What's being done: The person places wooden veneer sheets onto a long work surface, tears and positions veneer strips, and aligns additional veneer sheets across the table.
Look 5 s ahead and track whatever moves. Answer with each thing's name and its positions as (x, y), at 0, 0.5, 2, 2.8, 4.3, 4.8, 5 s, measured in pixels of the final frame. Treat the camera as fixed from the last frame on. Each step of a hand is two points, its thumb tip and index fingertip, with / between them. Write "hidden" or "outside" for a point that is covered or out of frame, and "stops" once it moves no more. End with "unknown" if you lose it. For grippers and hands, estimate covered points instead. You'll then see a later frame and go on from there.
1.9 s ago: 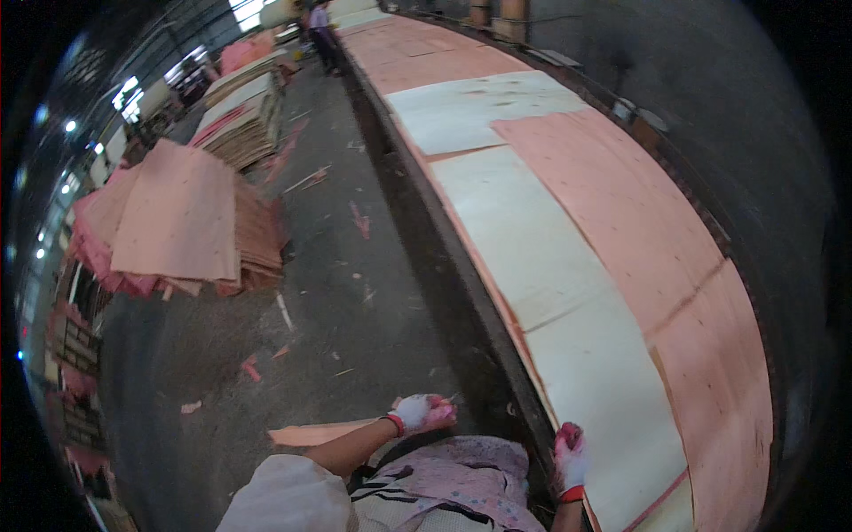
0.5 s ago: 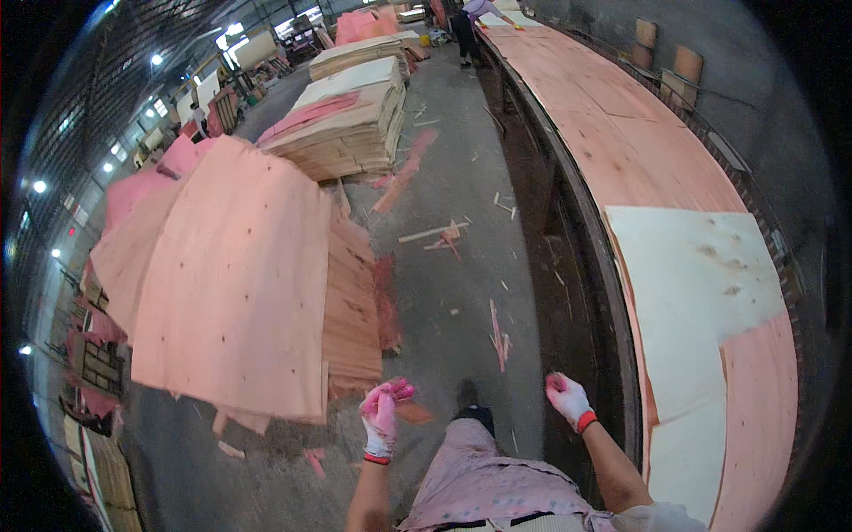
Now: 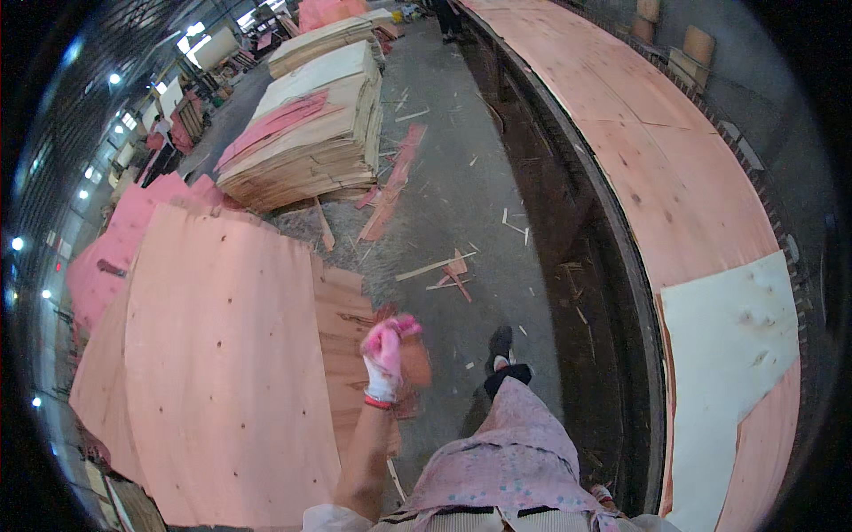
white veneer sheet: (317, 73) (317, 73) (317, 73) (338, 65) (390, 51) (450, 7) outside
pink veneer strip: (414, 362) (330, 197) hidden hidden hidden hidden hidden
left hand: (388, 328)/(401, 324) (313, 179)/(311, 176) (350, 89)/(354, 91) (343, 62)/(348, 64) (347, 31)/(349, 33) outside outside
right hand: (585, 490)/(582, 491) (548, 222)/(546, 230) (435, 79)/(437, 80) (411, 61)/(416, 64) (430, 42)/(433, 48) (474, 58)/(478, 63) (481, 63)/(480, 67)

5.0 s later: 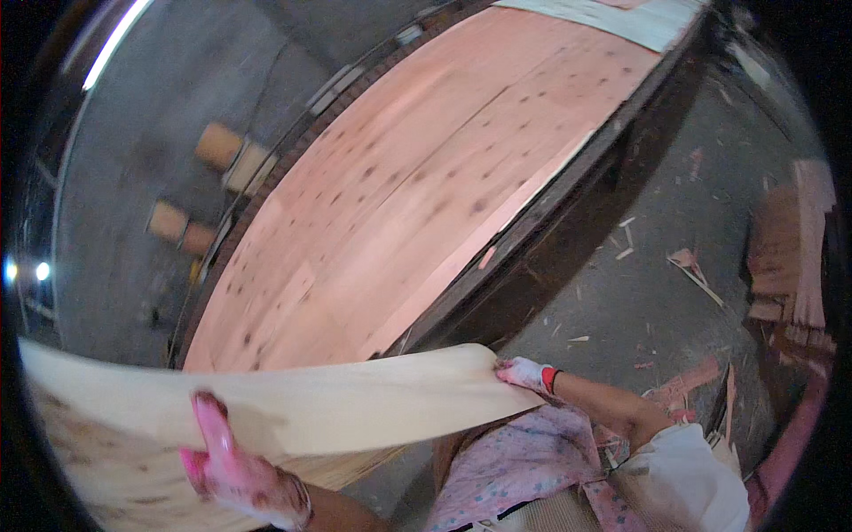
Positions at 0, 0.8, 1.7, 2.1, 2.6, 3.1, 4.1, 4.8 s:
knotty tan veneer sheet: (146, 472) (379, 215) (490, 157) (551, 50) outside outside (592, 11) outside
glue-stained knife: hidden hidden (607, 123) (656, 73) (645, 76) (655, 85) (644, 106) (644, 71)
left hand: (201, 411)/(196, 402) (441, 331)/(424, 309) (477, 395)/(498, 389) (499, 278)/(509, 273) (595, 95)/(599, 97) (619, 59)/(619, 65) (624, 73)/(620, 85) outside
right hand: (496, 375)/(497, 379) (529, 270)/(546, 250) (601, 123)/(600, 132) (647, 61)/(642, 71) (659, 54)/(643, 60) (648, 67)/(646, 71) (629, 88)/(631, 100) (648, 82)/(650, 90)

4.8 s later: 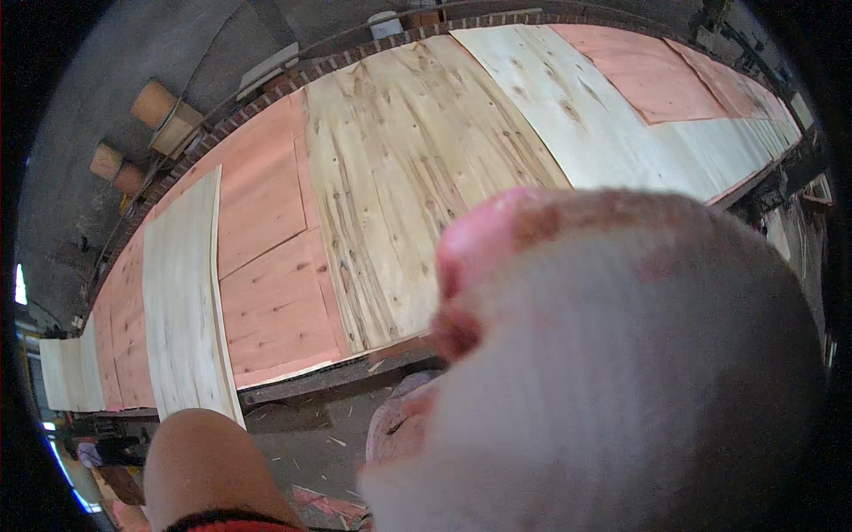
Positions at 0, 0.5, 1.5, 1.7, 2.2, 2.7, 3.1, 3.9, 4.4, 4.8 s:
pale cream veneer sheet: (184, 293) (184, 293) (184, 293) (184, 293) (184, 293) (184, 293) (184, 293) (184, 293) (203, 320) (198, 319)
glue-stained knife: (496, 320) (488, 317) (487, 341) (488, 330) (502, 310) (264, 314) hidden hidden hidden hidden
left hand: (711, 355)/(714, 330) (469, 358)/(472, 334) (294, 355)/(306, 350) (294, 357)/(304, 352) (307, 348)/(308, 340) (298, 346)/(300, 340) (338, 357)/(341, 355) (285, 417)/(282, 408) (240, 426)/(251, 426) (229, 413)/(245, 408)
right hand: (503, 325)/(504, 330) (497, 337)/(491, 320) (385, 516)/(382, 505) (372, 510)/(370, 499) (334, 494)/(333, 481) (348, 465)/(351, 449) (455, 456)/(462, 436) (329, 414)/(341, 395) (273, 415)/(284, 404) (208, 392)/(219, 387)

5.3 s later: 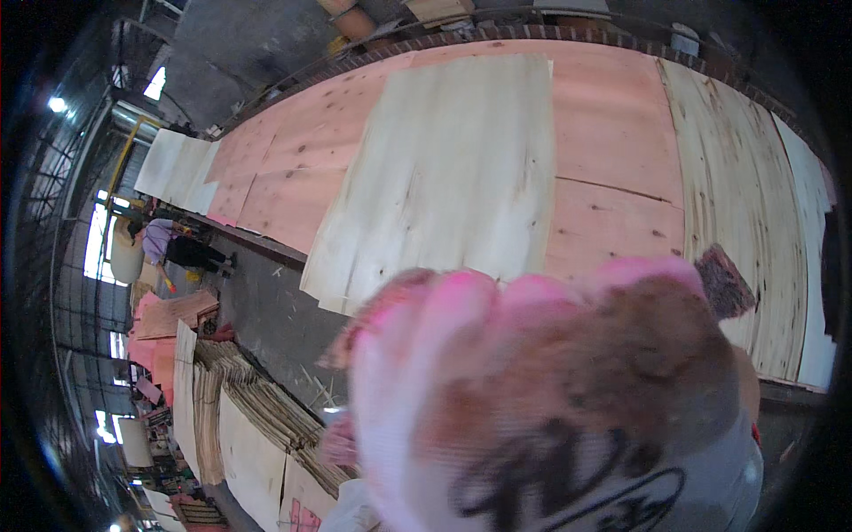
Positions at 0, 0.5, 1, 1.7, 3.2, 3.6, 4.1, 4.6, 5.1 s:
pale cream veneer sheet: (446, 180) (474, 144) (446, 192) (470, 175) (577, 172) (571, 171) (531, 161) stops
wavy cream veneer sheet: (416, 163) (416, 163) (416, 163) (416, 163) (416, 163) (416, 163) (416, 163) (416, 163) (348, 215)
glue-stained knife: (719, 286) (662, 285) (739, 317) (578, 310) (666, 324) (665, 319) (597, 320) (521, 319) (449, 315)
left hand: (484, 331)/(510, 332) (488, 334)/(497, 336) (499, 359)/(511, 359) (513, 327)/(540, 334) (492, 290)/(499, 301) (479, 348)/(489, 354) (440, 436)/(445, 439) (388, 412)/(397, 413) (329, 332)/(338, 331)
right hand: (441, 439)/(428, 407) (407, 419)/(381, 384) (413, 462)/(365, 426) (561, 279)/(559, 278) (663, 302)/(662, 310) (661, 303)/(663, 314) (623, 259)/(623, 242) (504, 301)/(503, 289) (440, 307)/(454, 305)

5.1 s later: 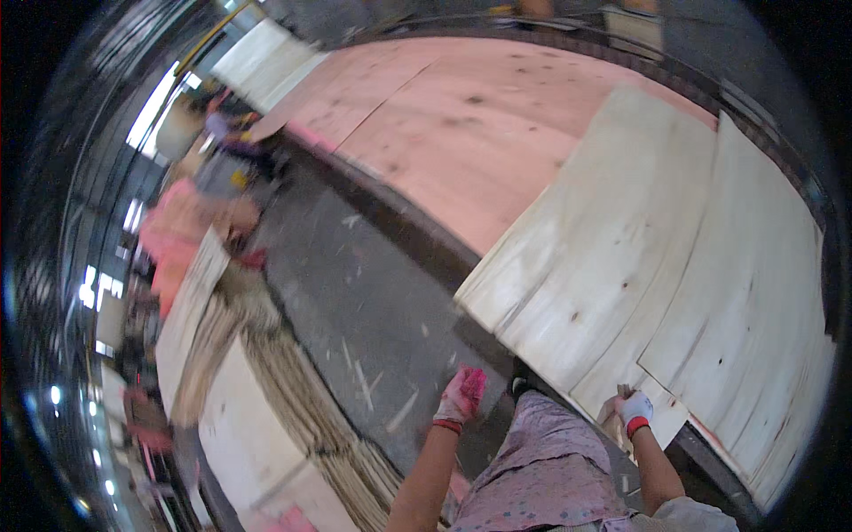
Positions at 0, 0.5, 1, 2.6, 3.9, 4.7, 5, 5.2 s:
wavy cream veneer sheet: (592, 253) (607, 198) (537, 141) (478, 152) (592, 180) (582, 177) (596, 180) (605, 189)
glue-stained knife: (622, 412) hidden hidden (500, 258) hidden hidden (565, 336) (563, 335)
left hand: (462, 369)/(475, 373) (480, 314)/(493, 323) (417, 201)/(425, 206) (365, 255)/(375, 266) (426, 223)/(434, 223) (420, 191)/(420, 196) (447, 178)/(454, 182) (448, 196)/(457, 194)
right hand: (619, 401)/(628, 401) (643, 454)/(654, 458) (564, 412)/(566, 395) (523, 236)/(533, 236) (622, 360)/(625, 349) (621, 370)/(623, 354) (629, 349)/(629, 337) (624, 347)/(620, 337)

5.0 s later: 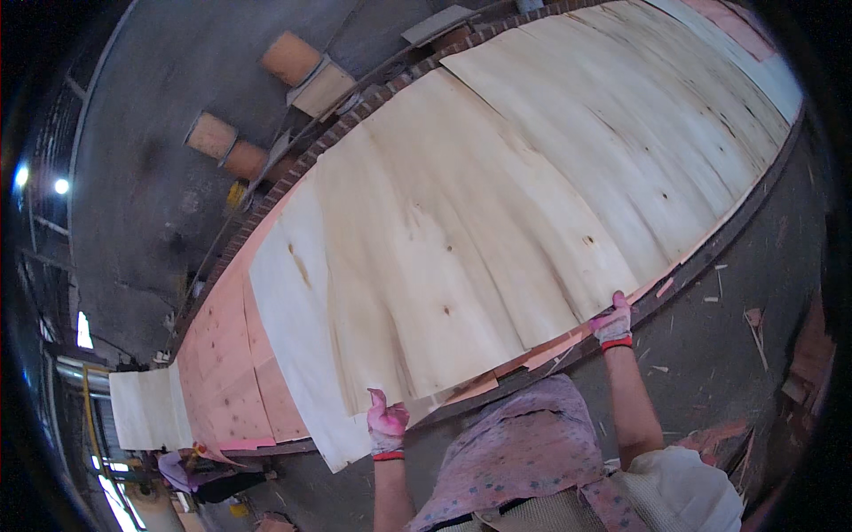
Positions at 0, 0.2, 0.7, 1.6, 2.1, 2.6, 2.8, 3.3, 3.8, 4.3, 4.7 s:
wavy cream veneer sheet: (446, 239) (456, 232) (469, 233) (449, 259) (444, 263) (455, 254) stops
glue-stained knife: (575, 348) (571, 348) (581, 345) (554, 375) (531, 380) (541, 370) (538, 367) (537, 334) (534, 297) (548, 278) (538, 268)
thin cream veneer sliver: hidden hidden hidden hidden hidden (528, 325) (525, 321) (520, 324) (514, 297) stops
left hand: (371, 391)/(379, 387) (388, 397)/(390, 387) (395, 387)/(408, 386) (421, 400)/(437, 412) (485, 289)/(466, 253) (527, 277)/(519, 260) (525, 281)/(517, 263) (527, 279)/(519, 259) (522, 275)/(518, 267) (525, 271)/(524, 263) (517, 277)/(518, 266)
right hand: (617, 291)/(604, 283) (612, 293)/(599, 290) (613, 300)/(610, 305) (535, 363)/(545, 357) (532, 363)/(538, 361) (532, 360)/(532, 364) (530, 353)/(530, 361) (523, 364)/(529, 344) (529, 310)/(531, 300) (534, 281)/(536, 285) (523, 273)/(525, 275)

